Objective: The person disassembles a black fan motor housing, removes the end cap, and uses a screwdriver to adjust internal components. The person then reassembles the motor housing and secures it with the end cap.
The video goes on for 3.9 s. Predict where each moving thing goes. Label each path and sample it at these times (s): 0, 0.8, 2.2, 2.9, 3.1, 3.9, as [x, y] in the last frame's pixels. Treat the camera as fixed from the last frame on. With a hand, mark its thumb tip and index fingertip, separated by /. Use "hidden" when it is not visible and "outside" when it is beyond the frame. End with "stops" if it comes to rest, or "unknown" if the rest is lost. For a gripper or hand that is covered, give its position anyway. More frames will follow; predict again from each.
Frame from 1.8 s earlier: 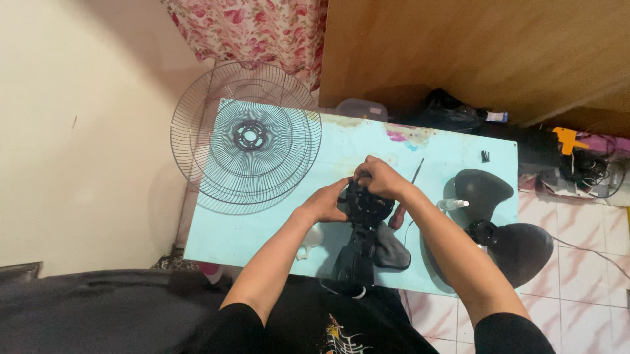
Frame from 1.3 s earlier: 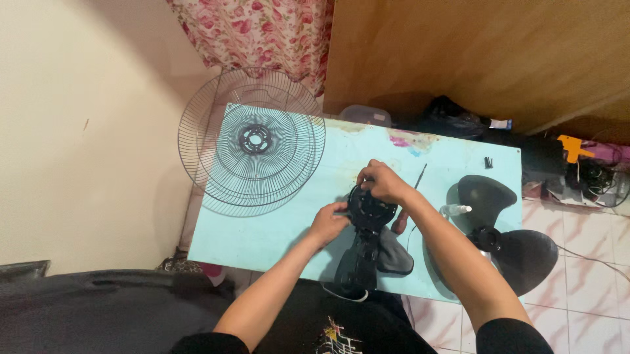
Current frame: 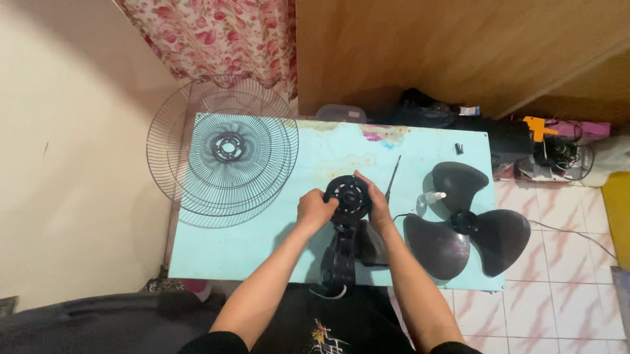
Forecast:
right hand: [372, 184]/[357, 176] [382, 171]/[349, 177] [373, 176]/[349, 176] [370, 180]/[350, 177] [365, 182]/[347, 177] [364, 180]/[346, 175]

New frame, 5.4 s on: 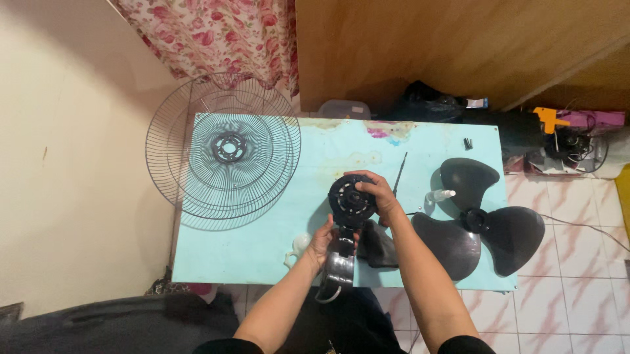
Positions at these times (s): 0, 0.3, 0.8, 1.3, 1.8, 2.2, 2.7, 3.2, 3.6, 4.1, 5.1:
black fan motor housing with neck: [351, 203] [345, 200] [351, 199] [351, 198] [349, 200] [344, 202] [354, 196] [364, 201] [366, 203] [389, 194] [404, 188]
left hand: [329, 212]/[357, 227] [324, 205]/[357, 223] [326, 204]/[356, 222] [326, 203]/[359, 221] [323, 203]/[355, 226] [318, 208]/[352, 228] [324, 200]/[361, 233] [333, 203]/[367, 234] [335, 202]/[356, 221] [367, 232]/[356, 201] [354, 214]/[374, 213]
right hand: [358, 186]/[348, 175] [358, 180]/[365, 170] [360, 215]/[366, 226] [358, 217]/[365, 221] [362, 217]/[363, 221] [378, 211]/[368, 212] [392, 197]/[369, 187] [394, 206]/[372, 191] [400, 208]/[379, 189] [400, 204]/[435, 184] [410, 196]/[448, 178]

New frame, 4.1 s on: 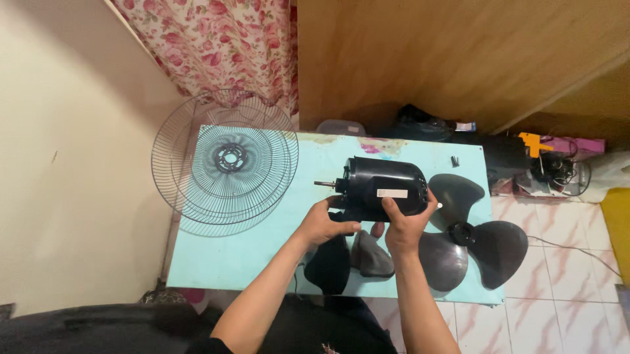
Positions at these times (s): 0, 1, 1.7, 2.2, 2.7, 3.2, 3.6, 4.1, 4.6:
black fan motor housing with neck: [379, 193] [392, 184] [382, 188] [388, 191] [384, 193] [383, 192] [387, 189] [392, 192] [391, 194]
left hand: [359, 226]/[350, 200] [346, 205]/[365, 207] [354, 212]/[358, 215] [355, 212]/[362, 218] [349, 212]/[367, 220] [355, 215]/[358, 218] [368, 216]/[360, 212] [374, 221]/[371, 219] [374, 224]/[364, 218]
right hand: [388, 200]/[421, 185] [397, 192]/[432, 178] [390, 207]/[423, 173] [393, 213]/[427, 182] [384, 216]/[425, 181] [385, 216]/[426, 180] [398, 212]/[411, 188] [412, 209]/[400, 188] [398, 219]/[395, 198]

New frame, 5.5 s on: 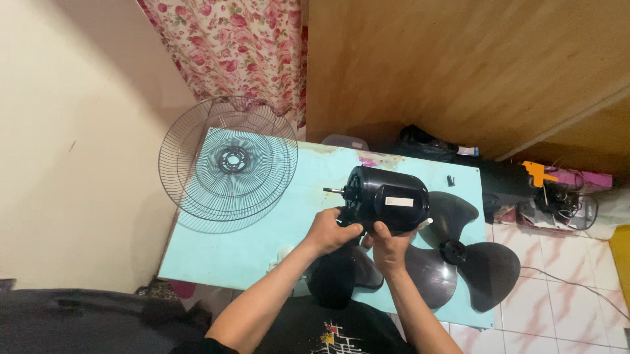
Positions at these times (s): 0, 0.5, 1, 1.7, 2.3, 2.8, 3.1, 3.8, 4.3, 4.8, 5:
black fan motor housing with neck: [382, 201] [384, 201] [377, 201] [379, 200] [359, 199] [347, 208] [339, 211] [338, 209] [334, 213] [335, 204] [334, 203]
left hand: [359, 230]/[354, 225] [355, 223]/[361, 227] [352, 221]/[355, 223] [344, 206]/[356, 220] [338, 215]/[341, 211] [329, 224]/[329, 220] [322, 222]/[316, 201] [328, 222]/[332, 184] [321, 237]/[325, 183] [324, 225]/[332, 187] [322, 225]/[331, 187]
right hand: [375, 223]/[402, 203] [378, 224]/[410, 205] [366, 224]/[405, 206] [367, 221]/[413, 205] [378, 210]/[365, 201] [363, 217]/[347, 215] [357, 219]/[340, 218] [337, 253]/[365, 213] [362, 229]/[354, 202] [364, 211]/[366, 203] [367, 208]/[366, 201]

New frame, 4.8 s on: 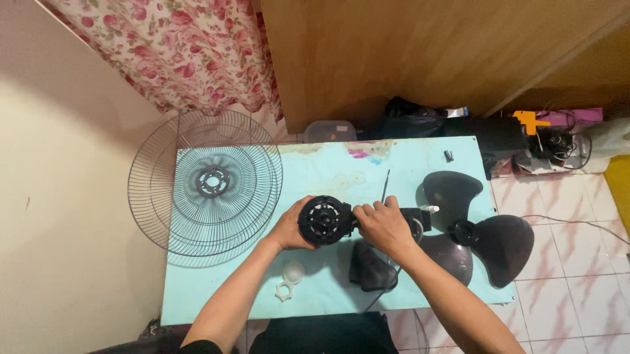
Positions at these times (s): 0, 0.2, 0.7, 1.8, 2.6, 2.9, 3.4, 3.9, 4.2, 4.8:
left hand: [320, 245]/[322, 201] [319, 246]/[321, 201] [323, 225]/[325, 195] [337, 201]/[339, 202] [336, 202]/[342, 200] [336, 203]/[342, 202] [333, 203]/[341, 201] [332, 204]/[341, 203] [332, 205]/[338, 202] [337, 200]/[341, 196]
right hand: [362, 223]/[362, 215] [364, 219]/[362, 213] [362, 221]/[360, 211] [360, 214]/[360, 210] [362, 213]/[360, 210] [362, 212]/[360, 210] [360, 214]/[358, 209] [359, 213]/[357, 209] [356, 214]/[354, 209] [359, 213]/[356, 202]

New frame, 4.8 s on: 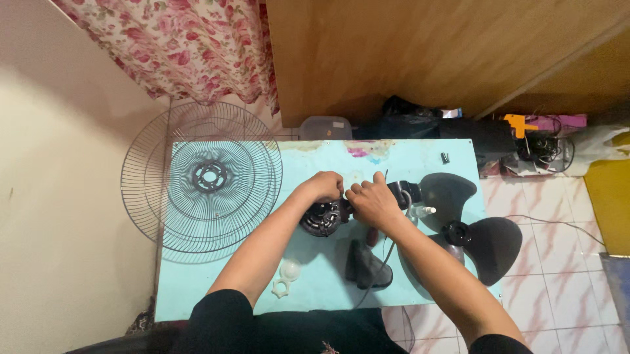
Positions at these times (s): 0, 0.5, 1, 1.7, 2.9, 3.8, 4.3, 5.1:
black fan motor housing with neck: [325, 213] [318, 218] [317, 217] [312, 208] [320, 207] [312, 197] [313, 193] [316, 191]
left hand: [335, 195]/[338, 191] [332, 197]/[329, 195] [332, 195]/[329, 194] [331, 232]/[321, 226] [321, 236]/[321, 225] [309, 217]/[308, 211] [300, 211]/[302, 209] [304, 218]/[288, 196]
right hand: [357, 209]/[355, 198] [352, 207]/[345, 198] [349, 209]/[343, 200] [343, 221]/[346, 210] [347, 207]/[340, 202] [333, 212]/[333, 209] [329, 200]/[333, 213] [330, 202]/[330, 211]

